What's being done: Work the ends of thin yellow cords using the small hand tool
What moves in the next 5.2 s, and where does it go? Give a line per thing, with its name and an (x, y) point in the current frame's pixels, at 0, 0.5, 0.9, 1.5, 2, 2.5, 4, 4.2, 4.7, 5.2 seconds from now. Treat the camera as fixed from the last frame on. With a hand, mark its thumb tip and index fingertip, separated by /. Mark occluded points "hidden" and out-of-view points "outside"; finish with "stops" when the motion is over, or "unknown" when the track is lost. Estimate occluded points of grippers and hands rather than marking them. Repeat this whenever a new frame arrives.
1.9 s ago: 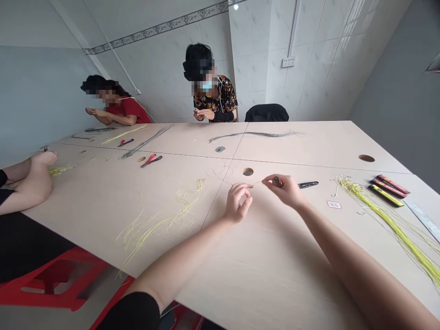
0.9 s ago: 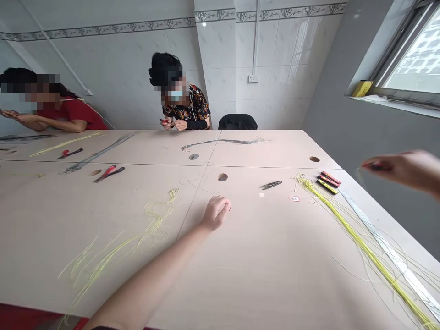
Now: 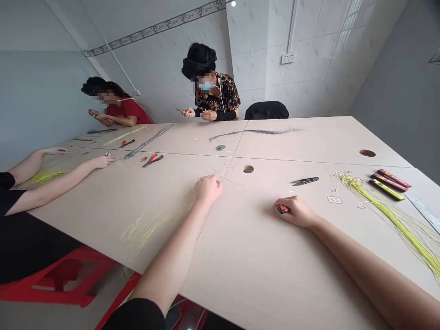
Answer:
thin yellow cord with hook: hidden hidden hidden hidden hidden hidden hidden (225, 179) (266, 204) (266, 208)
left hand: (218, 184)/(218, 185) (205, 186)/(205, 187) (201, 174)/(201, 174) (201, 181)/(206, 182) (208, 181)/(213, 182) (210, 182)/(211, 184) (212, 175)/(213, 177) (223, 178)/(224, 180) (261, 201)/(261, 206) (266, 204)/(262, 209)
right hand: (281, 211)/(275, 212) (280, 214)/(277, 218) (282, 215)/(276, 219) (281, 215)/(276, 219) (281, 215)/(276, 219) (281, 215)/(275, 219) (280, 215)/(276, 219) (278, 215)/(278, 218) (272, 205)/(270, 206) (269, 210)/(268, 211)

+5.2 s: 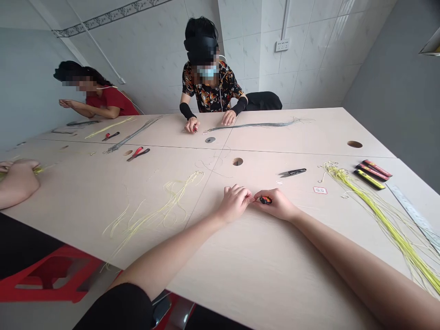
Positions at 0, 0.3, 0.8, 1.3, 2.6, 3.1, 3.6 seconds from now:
red and black lighter: (265, 200) (264, 200) (266, 196) (271, 191) (272, 194) (269, 193) (267, 194)
right hand: (255, 202)/(255, 204) (254, 203)/(254, 205) (256, 202)/(265, 203) (259, 198)/(258, 200) (259, 205)/(259, 204) (256, 203)/(258, 203) (259, 200)/(256, 202)

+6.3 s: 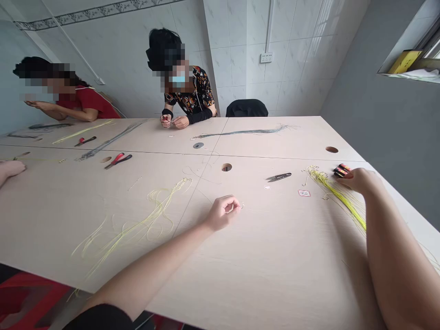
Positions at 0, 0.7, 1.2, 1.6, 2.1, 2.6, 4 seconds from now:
yellow and black lighter: (340, 174) (330, 159) (246, 199) (246, 202) (245, 201) (244, 202) (241, 201)
thin yellow cord with hook: (241, 206) (243, 208) (232, 197) stops
left hand: (240, 208)/(236, 213) (241, 209)/(237, 214) (231, 198)/(228, 204) (233, 196)/(228, 205) (235, 199)/(229, 207) stops
right hand: (338, 180)/(344, 183) (319, 159)/(324, 158) (251, 207)/(250, 206) (241, 201)/(249, 213) (240, 199)/(249, 213) (241, 203)/(249, 212) (239, 203)/(248, 210)

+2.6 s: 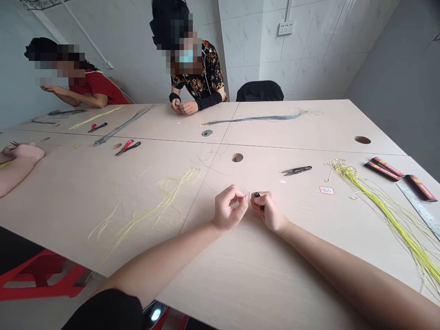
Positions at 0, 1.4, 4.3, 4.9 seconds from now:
yellow and black lighter: (259, 200) (256, 198) hidden (319, 164)
left hand: (247, 196)/(242, 205) (248, 197)/(243, 205) (250, 207)/(248, 213) (252, 209)/(250, 214)

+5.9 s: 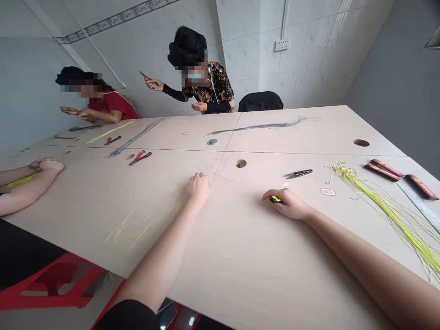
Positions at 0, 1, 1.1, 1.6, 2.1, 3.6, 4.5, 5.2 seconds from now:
thin yellow cord with hook: hidden (244, 190) (251, 195) (257, 200) (257, 198) (248, 191) (259, 201) (258, 201)
left hand: (206, 181)/(204, 180) (239, 186)/(239, 187) (249, 193)/(248, 193) (258, 198)/(256, 199) (256, 196)/(253, 198) (244, 192)/(245, 194) (255, 199)/(258, 188) (257, 201)/(258, 194)
right hand: (274, 201)/(263, 201) (269, 197)/(263, 195) (267, 200)/(262, 196) (260, 205)/(256, 202) (266, 204)/(257, 204) (266, 200)/(260, 202) (265, 205)/(260, 207) (265, 206)/(261, 208)

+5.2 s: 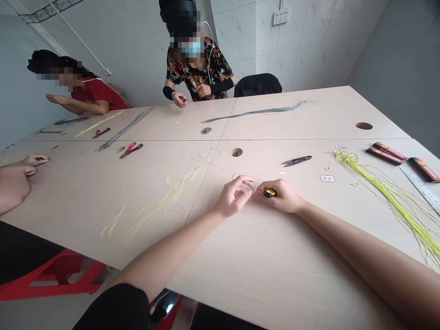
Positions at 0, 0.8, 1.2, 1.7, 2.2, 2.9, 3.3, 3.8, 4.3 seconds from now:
yellow and black lighter: (269, 193) (272, 190) (271, 189) (271, 188) (272, 181) (261, 188) (261, 190) (261, 190) (273, 185)
left hand: (253, 191)/(254, 184) (256, 194)/(249, 198) (256, 192)/(252, 196) (258, 193)/(251, 198) (252, 187)/(246, 194) (252, 190)/(246, 196) (253, 192)/(246, 198) stops
right hand: (261, 196)/(257, 198) (261, 193)/(258, 195) (261, 192)/(257, 194) (263, 192)/(259, 193) (262, 180)/(266, 189) (251, 191)/(270, 198) (256, 194)/(271, 198) (258, 194)/(271, 198) (256, 190)/(257, 192)

